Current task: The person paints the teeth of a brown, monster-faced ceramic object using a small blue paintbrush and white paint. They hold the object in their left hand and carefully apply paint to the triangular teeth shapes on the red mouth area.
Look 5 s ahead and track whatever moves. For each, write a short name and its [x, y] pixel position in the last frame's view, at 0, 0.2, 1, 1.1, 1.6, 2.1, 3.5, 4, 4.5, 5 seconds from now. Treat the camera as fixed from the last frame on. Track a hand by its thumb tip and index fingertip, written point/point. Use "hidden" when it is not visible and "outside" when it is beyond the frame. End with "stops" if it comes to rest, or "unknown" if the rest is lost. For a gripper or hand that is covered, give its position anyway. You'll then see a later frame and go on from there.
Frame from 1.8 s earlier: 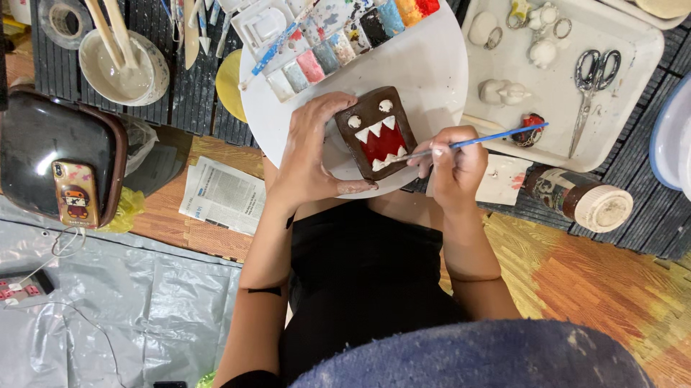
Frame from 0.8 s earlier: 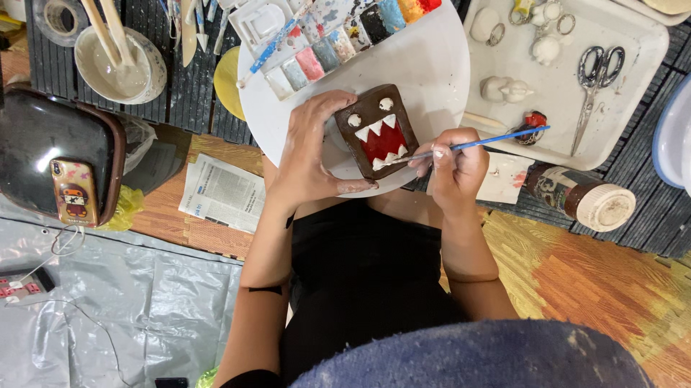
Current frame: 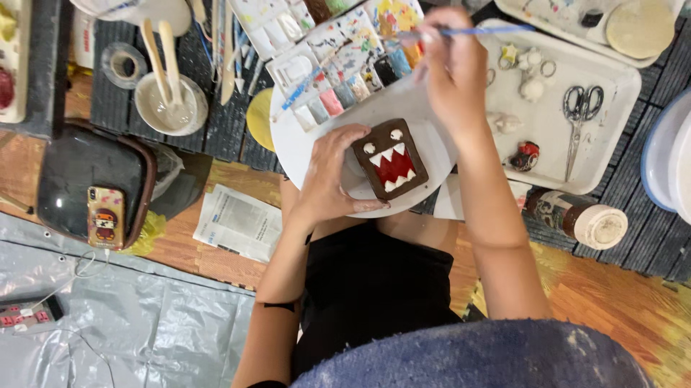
small blue paintbrush: [459, 31] outside [337, 7] [349, 2] [471, 137] [475, 158] [479, 156] [480, 154] [473, 156] [469, 152]
right hand: [430, 29]/[424, 22] outside [305, 13]/[310, 5] [315, 8]/[317, 1] [457, 134]/[454, 138] [456, 157]/[449, 159] [456, 157]/[450, 158] [458, 157]/[452, 159] [450, 160]/[445, 162] [444, 157]/[439, 161]

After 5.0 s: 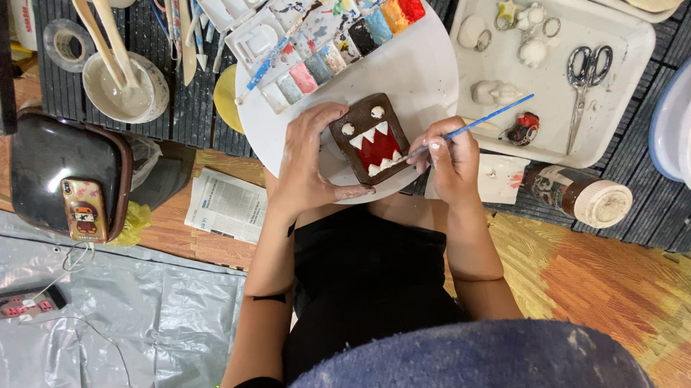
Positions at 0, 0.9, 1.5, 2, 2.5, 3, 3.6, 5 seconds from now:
small blue paintbrush: [463, 129] [470, 127] [471, 128] [478, 127] [490, 130] [474, 118] [407, 80] [396, 82]
right hand: [436, 136]/[431, 139] [449, 131]/[442, 135] [447, 131]/[442, 135] [455, 131]/[450, 134] [464, 134]/[458, 135] [436, 128]/[438, 130] [391, 99]/[395, 107] [383, 114]/[386, 116]

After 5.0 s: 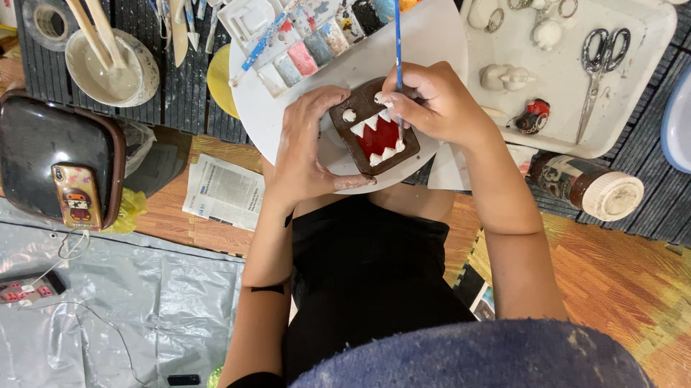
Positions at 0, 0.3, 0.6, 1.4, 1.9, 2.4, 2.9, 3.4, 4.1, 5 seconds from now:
small blue paintbrush: [399, 65] [400, 66] [405, 65] [427, 66] [436, 66] [434, 65] [421, 67] [431, 68] [437, 74] [424, 73]
right hand: [386, 100]/[388, 102] [388, 99]/[388, 100] [389, 94]/[393, 98] [410, 87]/[410, 97] [422, 81]/[419, 93] [415, 81]/[412, 91] [404, 88]/[405, 101] [416, 82]/[414, 93] [420, 92]/[416, 104] [401, 98]/[412, 103]

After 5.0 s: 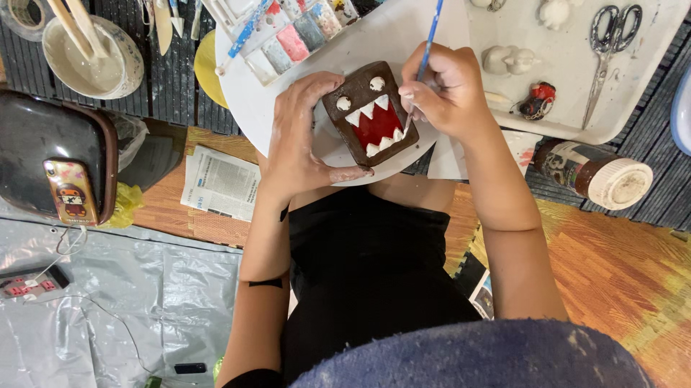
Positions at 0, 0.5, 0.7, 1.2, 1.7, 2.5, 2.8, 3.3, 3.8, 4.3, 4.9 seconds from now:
small blue paintbrush: [425, 58] [412, 59] [413, 60] [415, 59] [421, 58] [418, 58] [418, 59] [403, 55] [406, 56] [402, 57] [408, 57]
right hand: [401, 85]/[413, 91] [388, 90]/[403, 92] [387, 94]/[404, 93] [387, 98]/[405, 95] [391, 87]/[407, 90] [392, 84]/[407, 87] [393, 86]/[404, 88] [384, 87]/[395, 88] [381, 85]/[397, 85] [379, 88]/[395, 89] [382, 81]/[395, 85]

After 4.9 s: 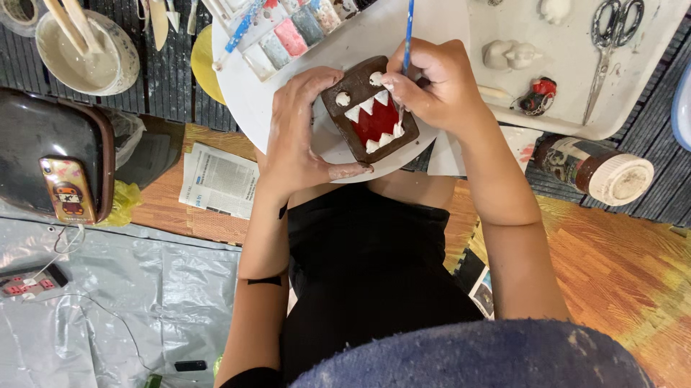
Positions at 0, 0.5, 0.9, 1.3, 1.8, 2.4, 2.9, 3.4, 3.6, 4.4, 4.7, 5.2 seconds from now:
small blue paintbrush: [407, 51] [430, 49] [437, 54] [428, 51] [405, 51] [403, 52] [416, 51] [431, 43] [425, 50] [429, 53] [415, 51] [407, 51]
right hand: [381, 76]/[395, 80] [398, 66]/[410, 72] [402, 71]/[411, 80] [402, 67]/[408, 81] [381, 80]/[394, 85] [379, 79]/[393, 84] [385, 74]/[397, 79] [401, 56]/[407, 69] [399, 69]/[406, 79] [398, 74]/[404, 83] [391, 67]/[399, 75] [388, 80]/[393, 87]

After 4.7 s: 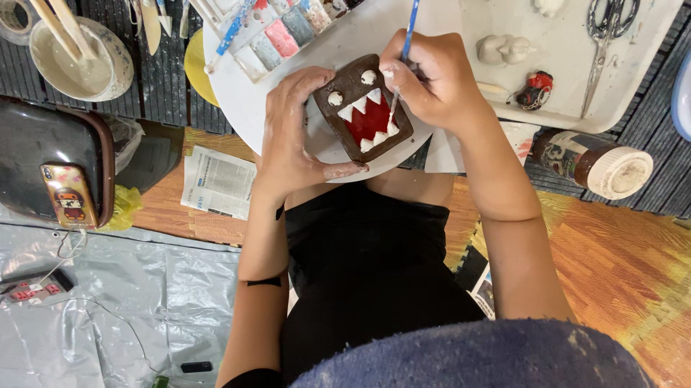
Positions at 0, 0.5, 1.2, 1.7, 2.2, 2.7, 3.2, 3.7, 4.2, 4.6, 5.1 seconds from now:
brown monster-faced ceramic box: [363, 109] [363, 109] [362, 107] [362, 108] [363, 109] [362, 109] [363, 110] [366, 111] [360, 116] [335, 100] [332, 102]
small blue paintbrush: [406, 48] [399, 49] [397, 48] [396, 49] [401, 51] [407, 53] [501, 83] [468, 72] [472, 91] [468, 93] [441, 94]
left hand: [366, 167]/[326, 76] [367, 169]/[327, 78] [365, 169]/[325, 76] [365, 167]/[324, 75] [365, 169]/[326, 75] [366, 168]/[323, 74] [363, 170]/[323, 80] [364, 166]/[319, 79] [363, 162]/[311, 100] [359, 147]/[276, 89] [361, 143]/[277, 89]
right hand: [383, 65]/[391, 73] [379, 78]/[386, 85] [378, 76]/[384, 87] [368, 81]/[374, 84] [372, 82]/[380, 92] [379, 89]/[385, 95] [465, 90]/[447, 90] [466, 69]/[454, 67] [459, 92]/[449, 88] [447, 95]/[437, 92] [400, 108]/[397, 102]

